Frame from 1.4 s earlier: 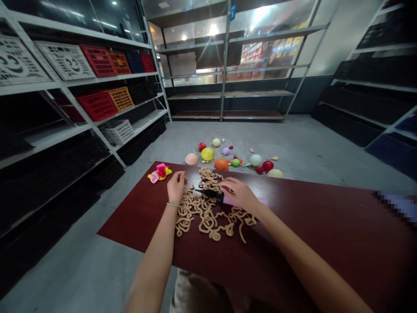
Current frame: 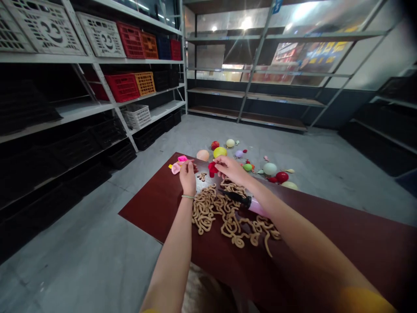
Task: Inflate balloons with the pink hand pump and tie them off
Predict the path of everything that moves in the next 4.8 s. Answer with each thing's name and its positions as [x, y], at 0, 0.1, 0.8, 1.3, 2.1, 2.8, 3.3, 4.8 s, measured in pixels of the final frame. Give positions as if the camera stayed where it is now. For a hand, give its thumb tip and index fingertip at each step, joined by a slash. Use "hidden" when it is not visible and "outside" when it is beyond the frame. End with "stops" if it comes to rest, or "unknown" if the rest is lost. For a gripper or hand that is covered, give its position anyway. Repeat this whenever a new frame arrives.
red balloon: [212, 169] [216, 170] [247, 192] [235, 168] [232, 177] [235, 180] [233, 180] [217, 156]
pink hand pump: [251, 204] [251, 204] [251, 204] [254, 203] [261, 208] [260, 208] [252, 203] [261, 206]
left hand: [189, 162]/[193, 163] [198, 162]/[201, 162] [247, 199]/[246, 205] [243, 172]/[244, 166] [236, 174]/[240, 171] [245, 177]/[245, 174] [243, 178]/[247, 184] [239, 162]/[239, 168]
right hand: [214, 165]/[212, 165] [220, 166]/[218, 167] [260, 187]/[256, 187] [279, 220]/[275, 203] [288, 228]/[284, 207] [286, 228]/[282, 207] [279, 227]/[277, 205] [287, 225]/[291, 211]

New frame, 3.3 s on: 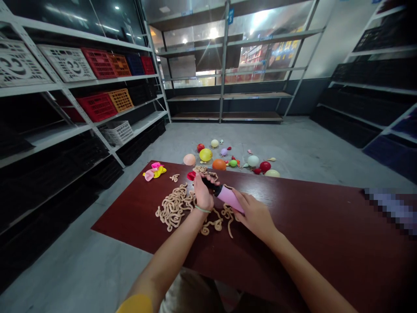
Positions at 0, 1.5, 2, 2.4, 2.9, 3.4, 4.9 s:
red balloon: [191, 176] [170, 157] [167, 153] [187, 168] [167, 164] [175, 164] [182, 163]
pink hand pump: [225, 195] [233, 195] [232, 193] [230, 196] [233, 193] [235, 195] [232, 192]
left hand: [199, 172]/[204, 177] [190, 159]/[192, 164] [189, 159]/[189, 164] [206, 171]/[206, 176] [189, 165]/[191, 169] [196, 170]/[197, 174] [206, 174]/[209, 179]
right hand: [235, 208]/[232, 190] [244, 205]/[246, 192] [245, 204]/[246, 191] [243, 207]/[244, 193] [246, 201]/[246, 188] stops

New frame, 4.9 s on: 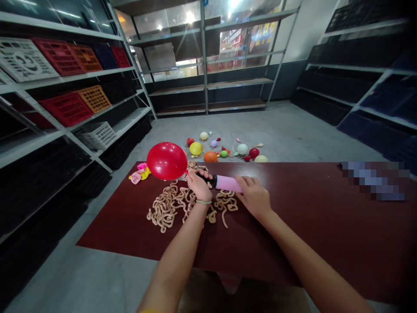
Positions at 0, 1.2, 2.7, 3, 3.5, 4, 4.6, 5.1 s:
red balloon: [167, 161] [148, 176] [148, 168] [141, 176] [151, 167] [145, 171] [143, 179] [145, 172]
pink hand pump: [224, 183] [239, 180] [227, 182] [223, 184] [228, 181] [218, 184] [229, 182] [229, 179]
left hand: [194, 169]/[198, 173] [180, 164]/[184, 162] [182, 170]/[184, 172] [174, 170]/[175, 174] [182, 168]/[185, 171] [185, 173]/[188, 175] [181, 171]/[183, 173] [180, 168]/[182, 171]
right hand: [237, 190]/[234, 178] [256, 184]/[252, 173] [243, 187]/[239, 174] [240, 191]/[233, 177] [245, 186]/[241, 174] [236, 191]/[229, 176] [247, 187]/[242, 173] [248, 183]/[241, 172]

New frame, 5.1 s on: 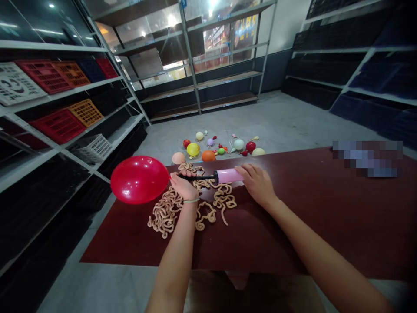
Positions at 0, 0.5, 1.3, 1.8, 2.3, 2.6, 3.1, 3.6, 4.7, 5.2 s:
red balloon: [139, 180] [144, 169] [145, 160] [129, 184] [145, 180] [130, 182] [138, 176] [138, 189] [141, 177] [142, 172]
pink hand pump: [225, 177] [218, 181] [217, 181] [226, 179] [217, 181] [229, 178] [218, 182] [230, 178] [217, 183] [228, 178]
left hand: [175, 172]/[178, 174] [198, 165]/[204, 167] [184, 170]/[188, 174] [168, 172]/[174, 172] [183, 169]/[187, 164] [173, 171]/[176, 171] [182, 169]/[188, 171] [176, 171]/[179, 170] [180, 171]/[185, 170] unknown
right hand: [244, 177]/[236, 167] [235, 187]/[227, 175] [234, 186]/[230, 175] [243, 182]/[237, 171] [234, 187]/[228, 175] [246, 180]/[241, 169] [234, 187]/[228, 175] [246, 181]/[241, 170] [235, 187]/[226, 174] [247, 180]/[239, 169]

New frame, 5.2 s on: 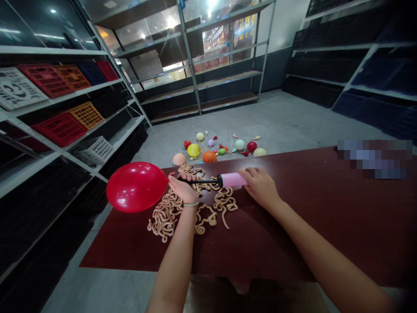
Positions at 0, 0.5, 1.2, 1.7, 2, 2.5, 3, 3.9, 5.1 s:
red balloon: [141, 175] [142, 171] [144, 171] [138, 184] [146, 178] [136, 189] [142, 176] [137, 179] [143, 177]
pink hand pump: [229, 180] [221, 184] [218, 186] [234, 179] [218, 185] [233, 178] [225, 180] [232, 177] [220, 185]
right hand: [248, 181]/[240, 171] [239, 189]/[230, 176] [235, 192]/[228, 180] [253, 181]/[245, 170] [236, 191]/[229, 179] [253, 180]/[246, 168] [244, 184]/[235, 172] [251, 180]/[243, 168] [240, 189]/[232, 178]

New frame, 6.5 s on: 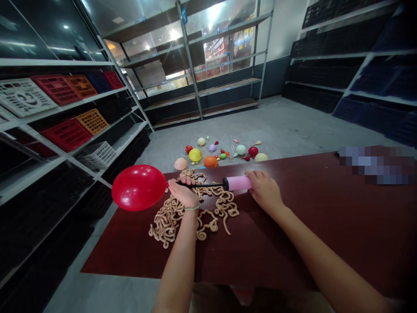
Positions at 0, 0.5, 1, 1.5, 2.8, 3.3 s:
red balloon: [139, 188] [142, 176] [145, 184] [141, 192] [145, 176] [141, 183]
pink hand pump: [234, 183] [223, 186] [218, 188] [229, 182] [221, 188] [221, 189]
left hand: [173, 178]/[176, 181] [181, 176]/[186, 180] [182, 178]/[185, 182] [171, 178]/[175, 182] [183, 176]/[188, 180] [181, 179]/[184, 181]
right hand: [254, 186]/[247, 174] [245, 190]/[235, 178] [239, 193]/[232, 180] [250, 185]/[243, 174] [243, 192]/[233, 180] [241, 194]/[230, 179]

